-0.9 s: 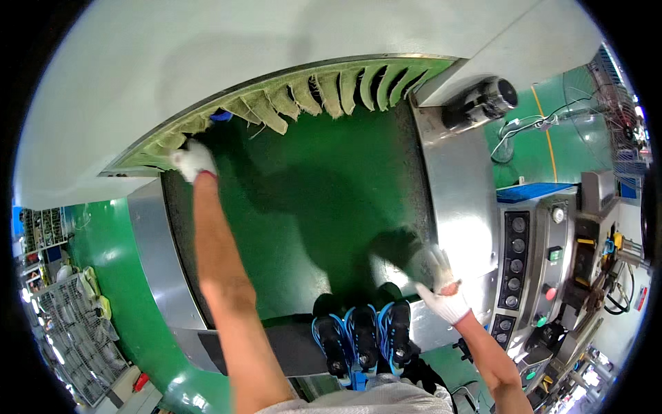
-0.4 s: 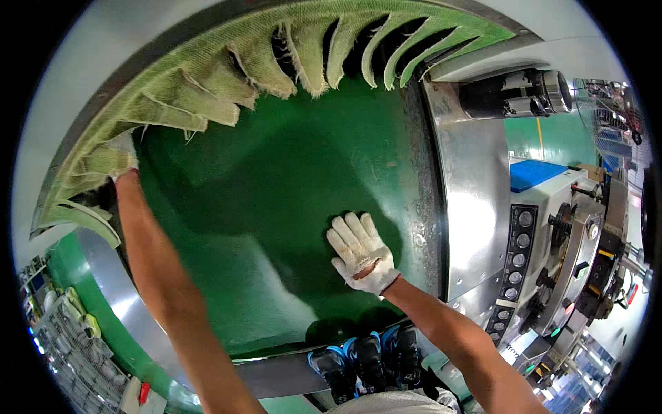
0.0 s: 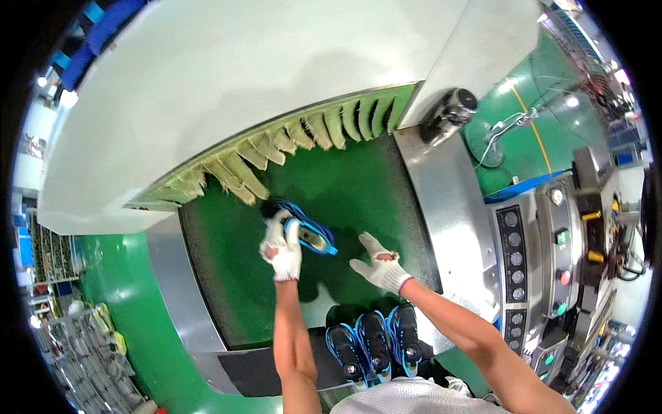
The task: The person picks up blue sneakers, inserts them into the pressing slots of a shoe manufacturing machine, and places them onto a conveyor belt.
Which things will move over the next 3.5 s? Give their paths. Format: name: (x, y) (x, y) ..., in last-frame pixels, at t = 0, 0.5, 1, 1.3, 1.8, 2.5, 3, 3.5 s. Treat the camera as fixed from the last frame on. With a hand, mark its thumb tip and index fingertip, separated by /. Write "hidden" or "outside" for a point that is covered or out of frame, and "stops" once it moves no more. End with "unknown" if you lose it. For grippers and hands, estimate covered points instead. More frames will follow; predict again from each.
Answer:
black and blue sneaker: (300, 228) (518, 328) (545, 405) outside (572, 391) (585, 318) (595, 338) (595, 338)
black and blue sneaker: hidden (587, 337) (587, 337) (580, 317) (586, 341) (421, 310) (433, 316) (422, 298)
black and blue sneaker: (405, 337) (405, 337) (405, 337) (405, 337) (405, 337) (405, 337) (405, 337) (387, 304)
left hand: (295, 220)/(290, 214) (523, 359)/(541, 342) (578, 349)/(587, 330) (577, 323)/(584, 304) (584, 342)/(591, 322) (417, 312)/(398, 297) (424, 343)/(411, 324) (399, 325)/(380, 307)
right hand: (356, 268)/(364, 239) (488, 350)/(491, 337) (531, 408)/outside outside (557, 394)/(554, 392) (581, 310)/(576, 313) (514, 335)/(537, 321) (412, 325)/(428, 308)

